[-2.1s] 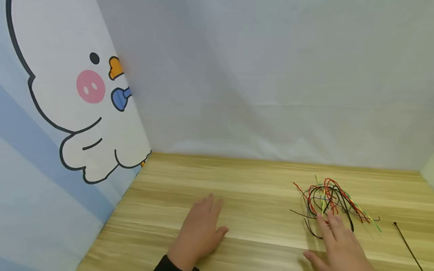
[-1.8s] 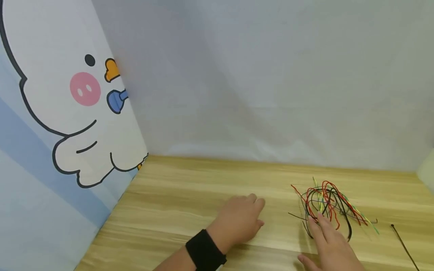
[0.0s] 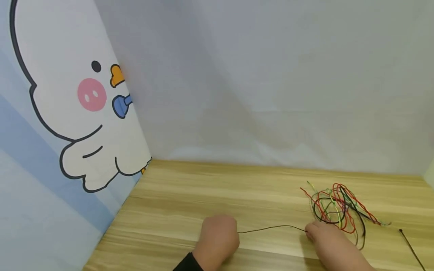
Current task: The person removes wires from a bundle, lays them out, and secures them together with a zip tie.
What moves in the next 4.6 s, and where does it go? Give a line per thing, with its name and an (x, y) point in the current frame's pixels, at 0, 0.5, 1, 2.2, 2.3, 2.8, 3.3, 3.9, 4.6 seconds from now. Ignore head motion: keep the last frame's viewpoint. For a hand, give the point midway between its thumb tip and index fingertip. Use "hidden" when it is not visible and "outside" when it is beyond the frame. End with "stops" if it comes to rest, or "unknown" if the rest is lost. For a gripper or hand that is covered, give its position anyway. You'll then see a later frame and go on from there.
bundle of colored wires: (339, 207) (335, 208) (340, 209) (346, 207) (346, 207) (349, 211) stops
thin black wire: (288, 226) (292, 226) (287, 231) (266, 235) (266, 234) (265, 237) (263, 239) (264, 255) (267, 256)
left hand: (229, 229) (265, 236) (241, 227) (196, 229) (194, 228) (189, 229) (190, 230) (193, 231) (196, 232)

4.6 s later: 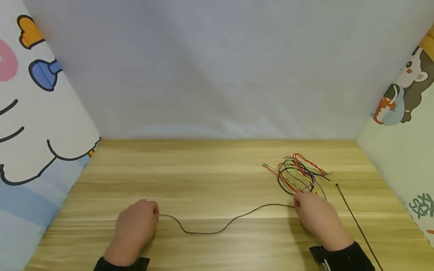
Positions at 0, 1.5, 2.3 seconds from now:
thin black wire: (229, 224) (229, 212) (228, 213)
left hand: (158, 213) (155, 213) (145, 215)
right hand: (290, 202) (293, 204) (299, 208)

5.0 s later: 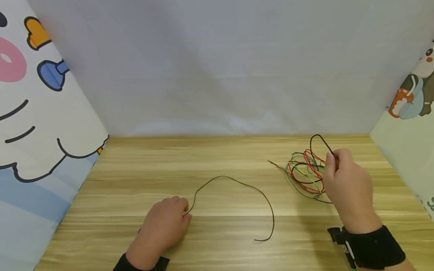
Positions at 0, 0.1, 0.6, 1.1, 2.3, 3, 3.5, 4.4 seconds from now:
bundle of colored wires: (307, 172) (307, 172) (307, 172) (307, 172) (307, 172) (314, 181) stops
thick black wire: (319, 137) (311, 144) (268, 183) (263, 199) (273, 207) (248, 205) (232, 204) (219, 212)
left hand: (188, 211) (188, 211) (200, 209) (256, 198) (242, 205) (190, 207) (163, 212) (143, 214)
right hand: (321, 156) (311, 160) (285, 192) (279, 203) (268, 211) (276, 204) (282, 201) (277, 203)

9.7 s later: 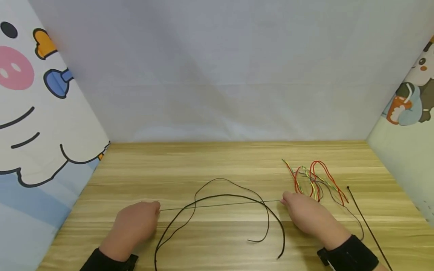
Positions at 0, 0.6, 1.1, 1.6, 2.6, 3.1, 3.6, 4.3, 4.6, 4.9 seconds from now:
thin green wire: (227, 204) (214, 209) (215, 209) (214, 207) (226, 182) stops
red wire: hidden hidden hidden (323, 162) (323, 162) (323, 162) (323, 161) (330, 160) (332, 166) (330, 173)
left hand: (160, 212) (131, 221) (129, 219) (131, 212) (154, 203) (157, 204) (160, 205) (162, 209) stops
right hand: (278, 201) (284, 200) (289, 200) (290, 202) (290, 197) (308, 183) (315, 171) (321, 172) (324, 169) (326, 168)

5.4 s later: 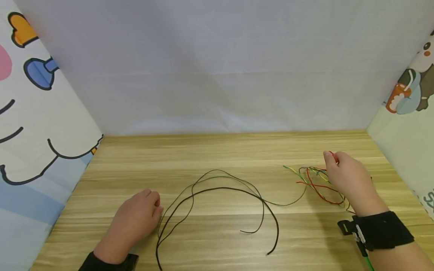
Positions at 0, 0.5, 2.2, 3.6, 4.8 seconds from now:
red wire: (328, 172) (329, 168) (311, 177) (279, 191) (276, 191)
left hand: (161, 205) (163, 205) (277, 187) (239, 195) (207, 195)
right hand: (319, 159) (320, 155) (290, 198) (278, 195) (295, 197)

